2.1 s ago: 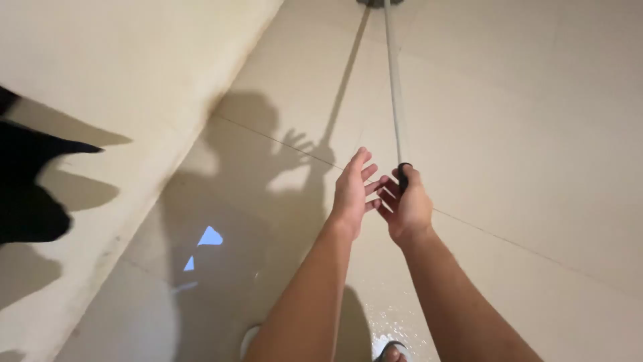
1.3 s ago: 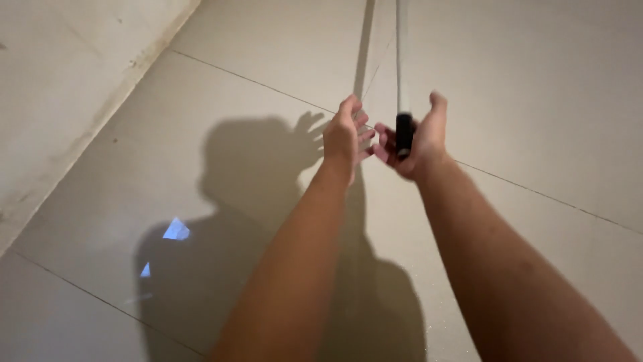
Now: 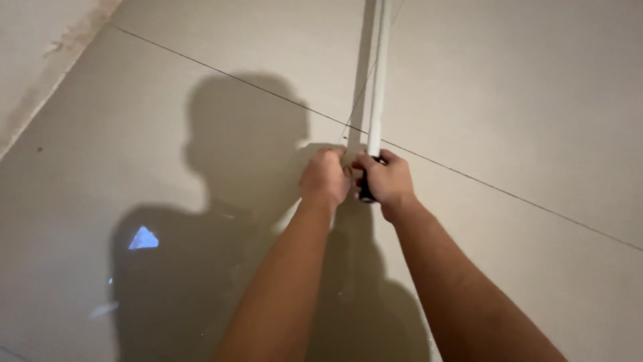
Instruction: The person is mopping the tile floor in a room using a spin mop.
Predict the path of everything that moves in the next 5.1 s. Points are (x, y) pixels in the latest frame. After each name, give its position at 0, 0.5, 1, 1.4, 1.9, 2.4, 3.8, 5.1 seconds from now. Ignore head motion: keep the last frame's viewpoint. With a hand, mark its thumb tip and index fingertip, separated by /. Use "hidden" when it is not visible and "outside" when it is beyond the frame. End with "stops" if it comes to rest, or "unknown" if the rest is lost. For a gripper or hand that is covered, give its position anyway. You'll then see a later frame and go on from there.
spin mop with gray pole and black grip: (380, 90) (380, 102) (384, 101) (383, 102) (382, 104) (378, 105) (396, 80) (409, 77)
left hand: (345, 169)/(342, 149) (340, 152)/(344, 148) (339, 147)/(339, 149) (336, 154)/(334, 149) (347, 164)/(348, 157) (344, 165)/(342, 165) (361, 121)/(368, 127) (389, 175)/(388, 166)
right hand: (361, 153)/(360, 158) (368, 153)/(365, 157) (372, 150)/(369, 157) (370, 153)/(368, 161) (369, 151)/(365, 159) (364, 152)/(361, 159) (389, 130)/(376, 134) (413, 140)/(410, 95)

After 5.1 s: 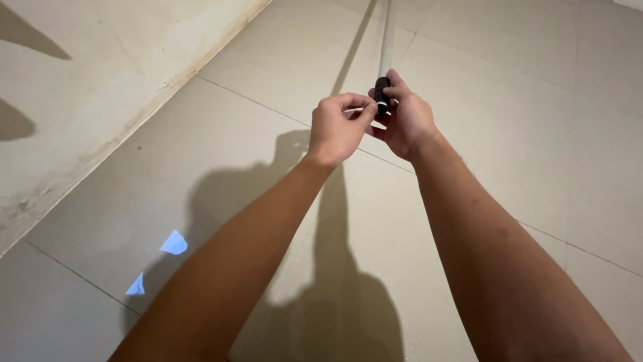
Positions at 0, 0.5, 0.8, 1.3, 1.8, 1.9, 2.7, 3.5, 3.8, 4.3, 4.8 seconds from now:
spin mop with gray pole and black grip: (387, 52) (385, 35) (388, 37) (387, 40) (388, 36) stops
left hand: (373, 106)/(373, 105) (368, 115)/(367, 112) (370, 117)/(369, 112) (363, 111)/(366, 106) (361, 124)/(364, 113) (357, 128)/(368, 113) (357, 126)/(372, 106) (367, 131)/(362, 118) (371, 128)/(364, 115) (368, 123)/(366, 121) (377, 110)/(375, 105)
right hand: (390, 91)/(390, 69) (384, 98)/(383, 77) (385, 98)/(385, 76) (389, 99)/(387, 77) (389, 93)/(386, 70) (391, 92)/(386, 69) (396, 71)/(382, 77) (395, 69)/(382, 79) (396, 68)/(384, 75) (398, 67)/(384, 68) (404, 63)/(386, 66)

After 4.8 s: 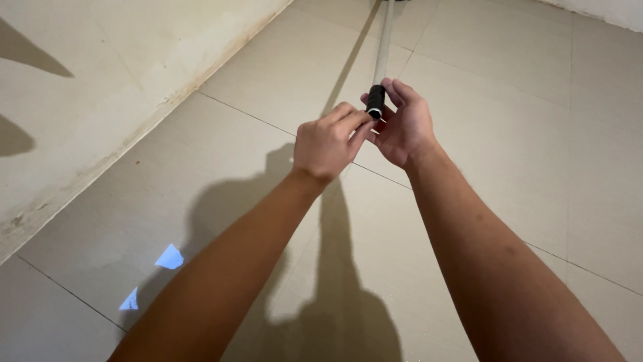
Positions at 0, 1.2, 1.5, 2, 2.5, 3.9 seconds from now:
spin mop with gray pole and black grip: (383, 55) (378, 51) (380, 50) (380, 48) (381, 29) (376, 36)
left hand: (370, 123)/(369, 118) (377, 101)/(371, 101) (376, 96)/(367, 96) (373, 101)/(354, 96) (353, 107)/(350, 84) (345, 110)/(354, 107)
right hand: (395, 81)/(379, 83) (407, 72)/(381, 68) (409, 67)/(382, 65) (408, 67)/(381, 67) (403, 69)/(377, 66) (400, 69)/(372, 67)

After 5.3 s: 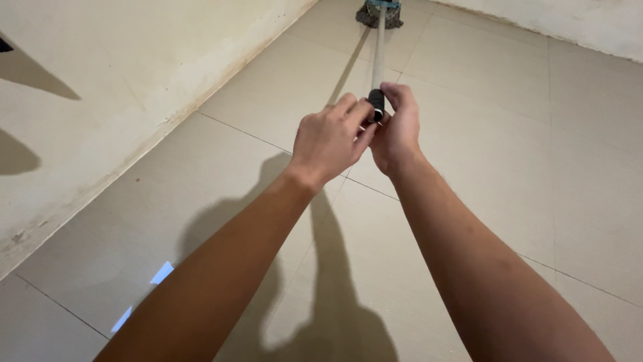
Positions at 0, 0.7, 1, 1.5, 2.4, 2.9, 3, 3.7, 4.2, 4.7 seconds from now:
spin mop with gray pole and black grip: (380, 60) (396, 37) outside outside outside outside outside outside outside outside
left hand: (372, 125)/(363, 117) (363, 119)/(353, 86) (372, 83)/(375, 31) outside outside outside outside outside outside outside
right hand: (392, 85)/(377, 85) (380, 71)/(397, 60) (395, 30)/(393, 23) outside unknown

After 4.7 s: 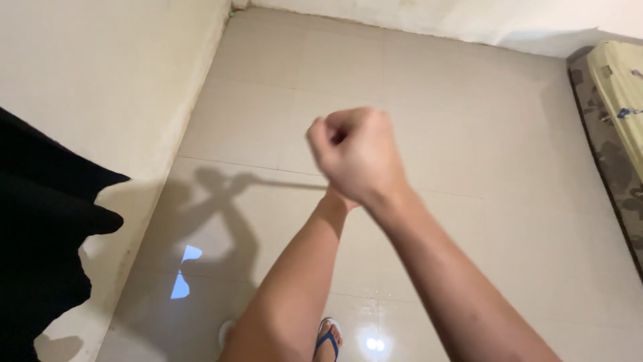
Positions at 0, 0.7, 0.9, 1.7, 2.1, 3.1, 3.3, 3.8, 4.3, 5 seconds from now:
spin mop with gray pole and black grip: (340, 139) (276, 164) (264, 164) (241, 169) (256, 185) (370, 218) (347, 217) (238, 184) (256, 179) (210, 172)
left hand: (363, 131)/(379, 136) (277, 142)/(275, 157) (267, 142)/(270, 157) (249, 164)/(247, 174) (275, 178)/(273, 187) (387, 148)/(408, 149) (364, 156)/(377, 155) (285, 179)/(286, 175) (270, 180)/(263, 192) (266, 143)/(274, 136)
right hand: (319, 123)/(331, 159) (232, 167)/(286, 179) (223, 154)/(270, 178) (215, 111)/(252, 148) (241, 137)/(282, 171) (354, 138)/(386, 169) (311, 144)/(350, 172) (249, 173)/(293, 186) (237, 112)/(280, 143) (211, 137)/(253, 160)

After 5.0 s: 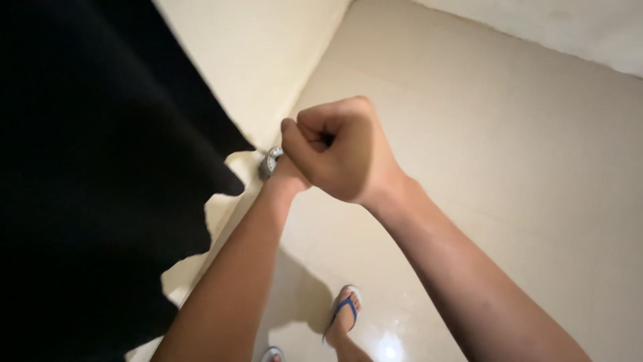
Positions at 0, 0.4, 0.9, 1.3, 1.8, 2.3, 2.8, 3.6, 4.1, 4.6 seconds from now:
spin mop with gray pole and black grip: (278, 159) (338, 155) (477, 235) (419, 214) (321, 173) (430, 195) (573, 274) (429, 195) (326, 192) (346, 195)
left hand: (336, 135)/(346, 129) (409, 144)/(403, 147) (507, 163)/(534, 177) (457, 160)/(468, 161) (338, 174)/(326, 184) (430, 204)/(416, 208) outside/(641, 274) (417, 164)/(414, 187) (347, 184)/(335, 188) (356, 193)/(350, 195)
right hand: (291, 125)/(330, 157) (375, 113)/(408, 150) (484, 134)/(499, 171) (421, 110)/(450, 155) (331, 121)/(366, 157) (489, 132)/(524, 181) outside (401, 189)/(438, 224) (327, 169)/(338, 190) (373, 147)/(389, 194)

